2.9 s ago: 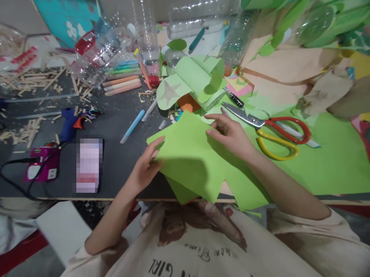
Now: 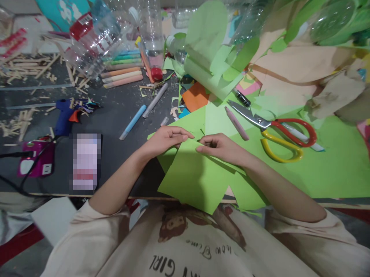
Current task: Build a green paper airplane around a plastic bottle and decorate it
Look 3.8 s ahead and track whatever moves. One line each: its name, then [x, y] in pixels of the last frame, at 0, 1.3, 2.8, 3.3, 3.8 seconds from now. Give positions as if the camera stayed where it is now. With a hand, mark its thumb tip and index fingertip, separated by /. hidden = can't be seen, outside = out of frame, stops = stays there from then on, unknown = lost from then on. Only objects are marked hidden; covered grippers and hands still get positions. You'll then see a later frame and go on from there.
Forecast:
green paper sheet: [197, 175] [200, 184] [212, 149] [188, 84] [221, 160]
left hand: [190, 139]/[193, 141] [194, 149]/[190, 148] [182, 134]/[182, 126] [144, 104]/[146, 107] [192, 141]/[183, 150]
right hand: [192, 151]/[206, 154] [191, 150]/[197, 155] unknown

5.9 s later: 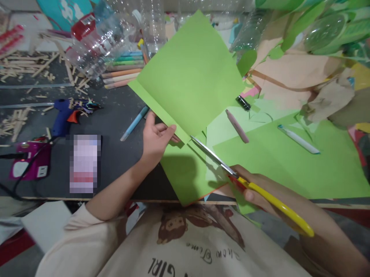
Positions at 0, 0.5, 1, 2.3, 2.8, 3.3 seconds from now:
green paper sheet: [188, 78] [192, 77] [194, 80] [199, 91] [199, 87] [208, 104]
red and yellow scissors: [243, 182] [237, 179] [231, 176] [228, 182] [225, 181] [223, 180]
left hand: [180, 124]/[165, 107] [182, 125]/[168, 105] [183, 124]/[169, 106] [191, 134]/[179, 114] [191, 134]/[178, 109] [196, 142]/[186, 117]

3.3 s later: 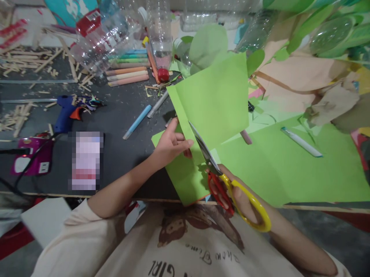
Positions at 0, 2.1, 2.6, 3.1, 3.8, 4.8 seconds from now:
green paper sheet: [213, 104] [213, 152] stops
red and yellow scissors: [225, 181] [254, 177] [252, 175] [269, 151] [281, 136] [290, 137]
green paper strip: hidden [181, 154] [182, 153] [182, 145] [181, 130] [196, 152]
left hand: [200, 142]/[189, 117] [191, 144]/[199, 130] [191, 145]/[199, 130] [184, 141]/[194, 127] [177, 130]/[186, 125] [194, 145]/[192, 147]
right hand: [237, 192]/[207, 181] [261, 184]/[240, 183] [257, 186]/[233, 179] unknown

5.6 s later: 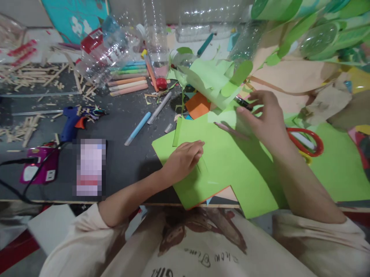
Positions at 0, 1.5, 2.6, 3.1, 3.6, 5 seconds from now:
green paper strip: [201, 161] [202, 164] [205, 151] [262, 94] [252, 84] [241, 83]
green paper and plastic bottle airplane: [211, 81] [200, 107] [201, 104] [201, 104] [202, 103] [202, 106]
blue hot glue gun: [72, 122] [72, 122] [72, 122] [72, 122] [75, 117] [180, 79]
left hand: [202, 155]/[202, 158] [200, 157]/[201, 160] [191, 153]/[195, 150] unknown
right hand: [233, 109]/[242, 101] [223, 122]/[230, 99] unknown

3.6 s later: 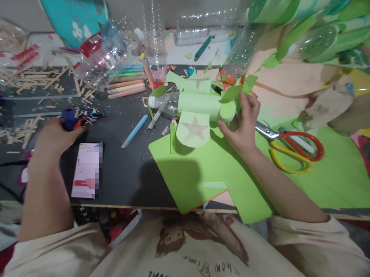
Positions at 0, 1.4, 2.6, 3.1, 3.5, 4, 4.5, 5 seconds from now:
green paper strip: [249, 86] [237, 86] [238, 88] [237, 87] [239, 87] [241, 87] [238, 94] [255, 92]
green paper and plastic bottle airplane: [197, 106] [198, 109] [196, 106] [196, 106] [197, 107] [198, 108] [197, 111] [199, 116]
blue hot glue gun: [72, 119] [174, 82] [145, 86] [132, 88] [65, 115] [88, 122] stops
left hand: [92, 128]/[70, 130] [177, 113]/[160, 99] [136, 112]/[134, 98] [137, 114]/[116, 96] [77, 130]/[65, 127] [139, 115]/[137, 100] [171, 123]/[172, 105] [174, 130]/[176, 112]
right hand: [215, 123]/[235, 92] [213, 122]/[227, 99] [214, 123]/[227, 101] [211, 123]/[226, 101] [213, 123]/[227, 101] [215, 124]/[229, 101] [218, 124]/[230, 105] [246, 115]/[245, 102]

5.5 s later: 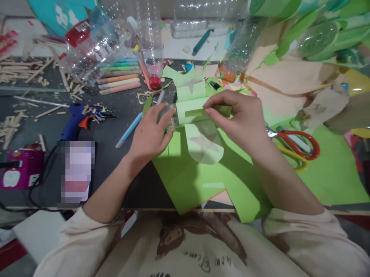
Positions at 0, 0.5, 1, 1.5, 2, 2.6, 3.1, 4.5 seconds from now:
left hand: [176, 128]/[176, 111] [176, 129]/[179, 115] [174, 130]/[182, 121] [174, 130]/[182, 120] [174, 130]/[182, 121] [174, 130]/[182, 120] [173, 129]/[181, 121] [172, 127]/[188, 118]
right hand: [207, 110]/[204, 115] [196, 115]/[197, 122] [197, 114]/[192, 119] [217, 113]/[209, 115] [218, 113]/[210, 115] [207, 136]/[190, 121] [212, 136]/[196, 120] [214, 140]/[210, 126]

